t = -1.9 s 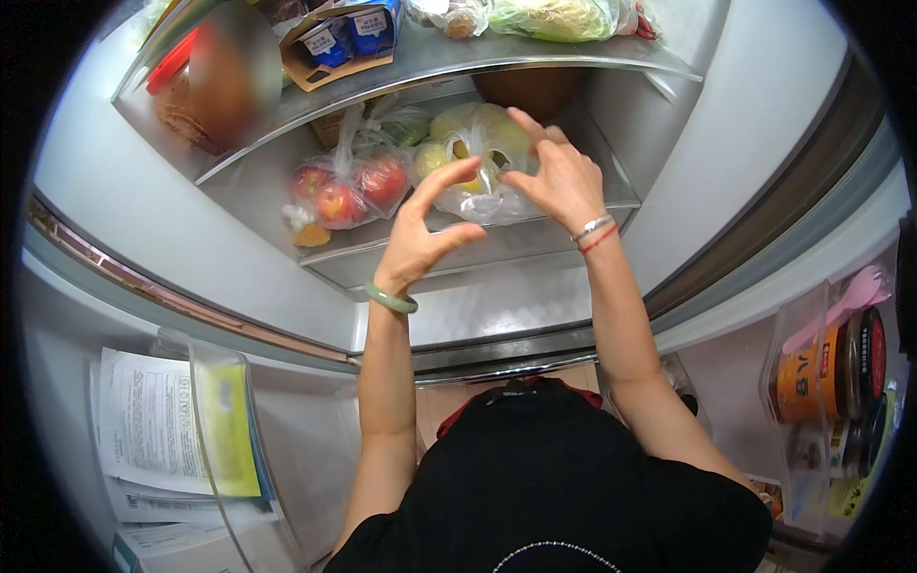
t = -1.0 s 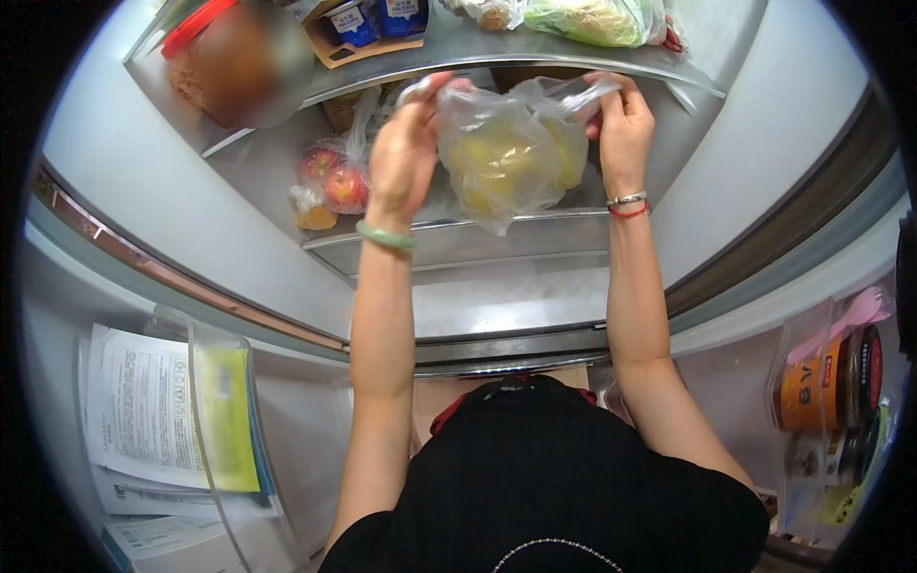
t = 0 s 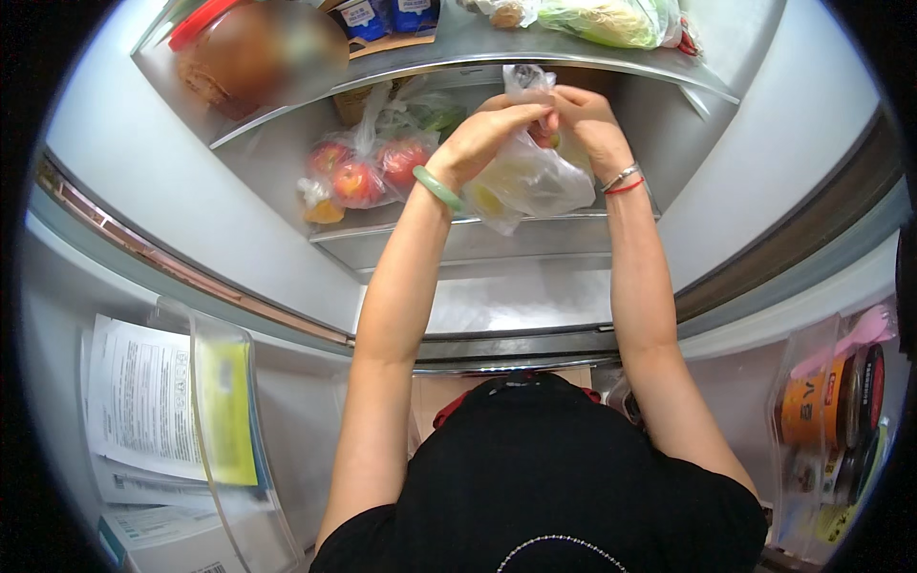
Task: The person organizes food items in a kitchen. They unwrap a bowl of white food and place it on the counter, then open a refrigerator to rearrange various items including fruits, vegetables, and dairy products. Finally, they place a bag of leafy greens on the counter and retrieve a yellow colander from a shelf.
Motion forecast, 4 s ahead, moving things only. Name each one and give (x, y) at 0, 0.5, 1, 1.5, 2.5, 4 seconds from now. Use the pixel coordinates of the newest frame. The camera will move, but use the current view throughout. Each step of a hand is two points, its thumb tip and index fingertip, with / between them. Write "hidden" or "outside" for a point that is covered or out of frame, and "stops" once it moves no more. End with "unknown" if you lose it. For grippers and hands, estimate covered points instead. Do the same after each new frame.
left hand: (544, 109)/(560, 123) (527, 97)/(537, 93) (504, 73)/(499, 64) (542, 86)/(549, 73) (463, 172)/(475, 188) (528, 128)/(535, 121)
right hand: (548, 87)/(541, 111) (553, 131)/(554, 130) (542, 89)/(529, 73) (561, 78)/(542, 79) (582, 94)/(583, 97) (557, 138)/(551, 143)

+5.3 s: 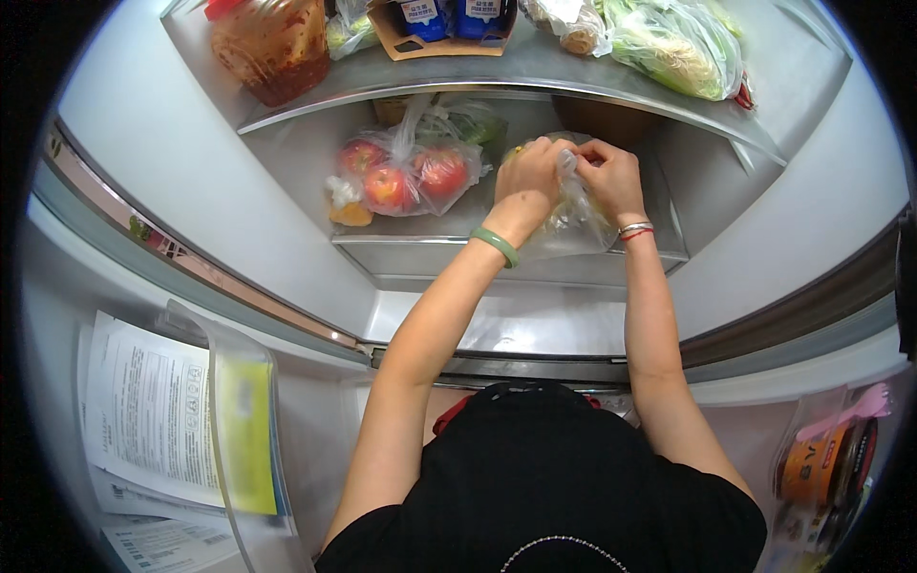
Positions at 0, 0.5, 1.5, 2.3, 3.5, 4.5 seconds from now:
clear bag of yellow fruit: (565, 198) (548, 176) (531, 167) (556, 167) (439, 118) (442, 124)
bag of dark green vegetables: (473, 125) (473, 125) (474, 108) (510, 112) stops
left hand: (565, 164)/(573, 154) (590, 244)/(587, 218) (546, 219)/(560, 190) (538, 186)/(552, 151) (414, 115)/(410, 106) (374, 230)/(339, 219)
right hand: (575, 156)/(577, 152) (552, 128)/(547, 120) (496, 82)/(505, 76) (589, 162)/(601, 148) (468, 121)/(493, 102) (383, 211)/(376, 201)

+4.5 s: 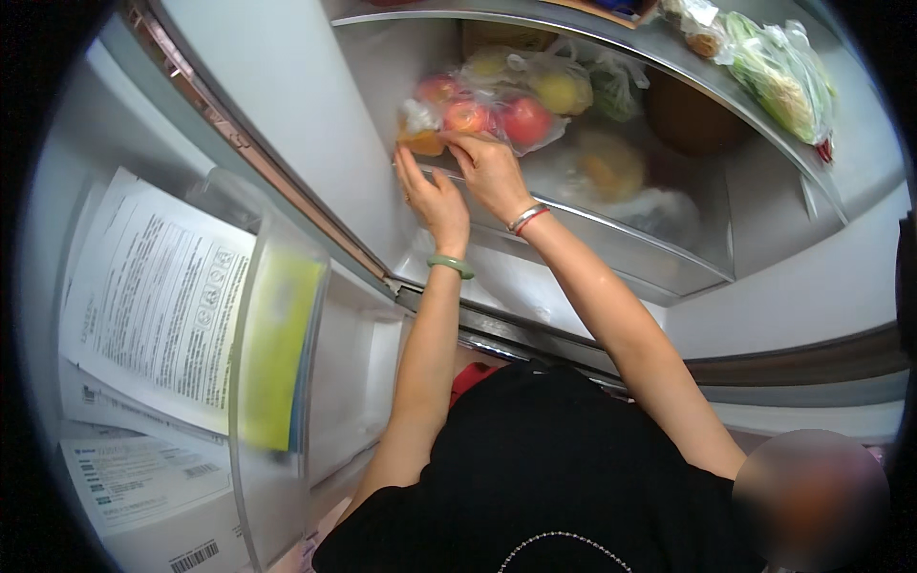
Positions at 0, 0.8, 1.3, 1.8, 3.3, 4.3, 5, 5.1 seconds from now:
small clear bag of brown food: (702, 29) (702, 29) (702, 29) (702, 29) outside (688, 5) stops
left hand: (436, 168)/(401, 149) (429, 158)/(399, 144) (417, 156)/(398, 138) (430, 162)/(411, 142) (730, 70)/(717, 42) (731, 79)/(724, 52) stops
right hand: (455, 149)/(449, 138) (453, 122)/(454, 116) (448, 134)/(444, 113) (438, 159)/(432, 124) (712, 11)/(708, 11) outside outside outside

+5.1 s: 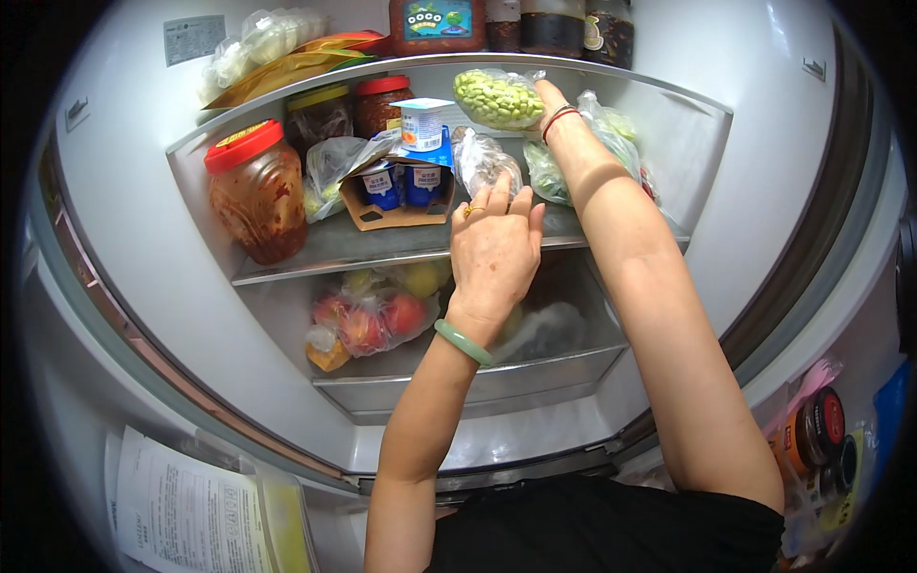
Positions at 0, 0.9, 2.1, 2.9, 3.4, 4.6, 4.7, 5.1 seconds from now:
bag of green beans: (497, 97) (485, 125) (527, 144) hidden hidden hidden hidden hidden
bagged napa cabbage: (599, 152) (599, 152) (564, 166) (550, 167) (553, 167) (574, 169) stops
left hand: (536, 209)/(524, 190) (540, 203)/(521, 164) (551, 209)/(539, 163) (570, 218)/(556, 169) (545, 241)/(530, 201) (377, 210)/(342, 192) (376, 213)/(344, 195) (386, 249)/(348, 223)
right hand: (520, 84)/(502, 81) (508, 93)/(506, 87) (559, 166)/(556, 152) (580, 159)/(583, 137) (527, 168)/(525, 160) (443, 184)/(459, 187) (448, 183)/(459, 185) (468, 197)/(476, 199)

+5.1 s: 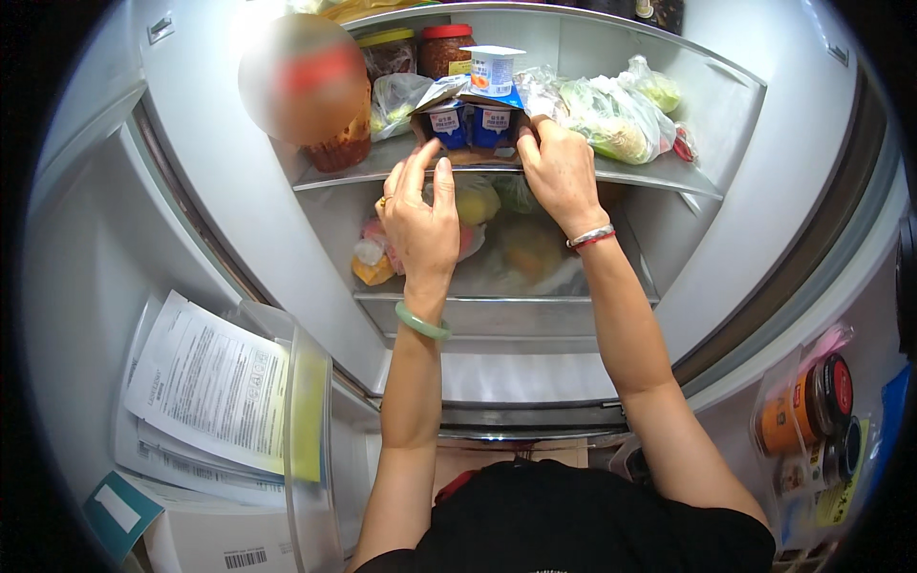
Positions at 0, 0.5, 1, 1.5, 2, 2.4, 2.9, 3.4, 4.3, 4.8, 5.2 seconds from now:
blue and white cardboard yogurt pack: (471, 123) (491, 123) (526, 157) (537, 152) (515, 149) (530, 160) (549, 198) (564, 195) (579, 334) (558, 314) (576, 262)
white yogurt cup with light blue lid: (493, 69) (505, 61) (539, 85) (554, 84) (534, 79) (548, 86) (573, 118) (585, 110) (616, 246) (585, 278) (599, 234)
left hand: (446, 161)/(414, 137) (448, 164)/(431, 136) (439, 162)/(454, 145) (477, 146)/(496, 142) (442, 135)/(477, 137) (448, 145)/(472, 135) (470, 178)/(455, 156) (489, 164)/(498, 141) (496, 340)/(476, 271) (515, 328)/(500, 287) (553, 273)/(534, 249)
right hand: (525, 127)/(532, 132) (559, 120)/(561, 131) (600, 158)/(600, 173) (615, 152)/(611, 169) (588, 148)/(579, 127) (607, 162)/(592, 135) (631, 208)/(624, 165) (651, 213)/(676, 116) (664, 345)/(707, 264) (619, 348)/(625, 303) (628, 296)/(618, 261)

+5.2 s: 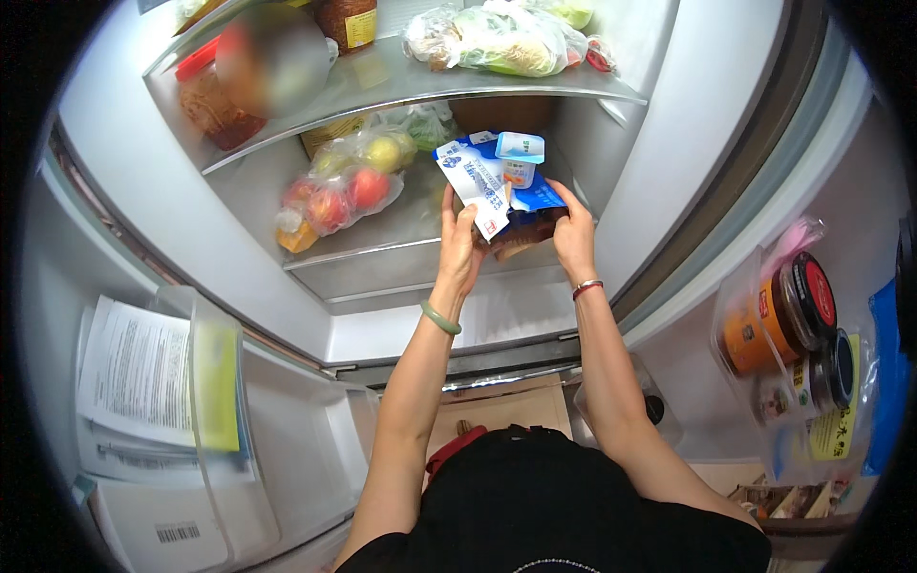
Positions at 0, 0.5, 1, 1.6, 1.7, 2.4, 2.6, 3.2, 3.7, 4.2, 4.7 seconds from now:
blue and white cardboard yogurt pack: (499, 192) (505, 188) (508, 186) (486, 181) (466, 178) stops
white yogurt cup with light blue lid: (519, 159) (530, 153) (535, 151) (512, 148) (493, 145) (455, 143) (457, 141) (455, 146) (446, 138) stops
left hand: (474, 205)/(455, 186) (486, 199)/(458, 177) (505, 203)/(465, 189) (492, 190)/(452, 178) (475, 187)/(438, 175) (433, 161)/(428, 160) (449, 170)/(437, 164) (469, 207)/(443, 154) (433, 153)/(423, 142) (372, 72)/(375, 56) (363, 75)/(362, 54)
right hand: (562, 221)/(546, 186) (568, 205)/(552, 174) (583, 190)/(578, 166) (508, 161)/(515, 139) (493, 157)/(501, 135) (457, 154)/(467, 127) (480, 153)/(490, 130) (500, 170)/(504, 163) (430, 61)/(417, 69) (376, 32)/(378, 36) (422, 39)/(395, 36)

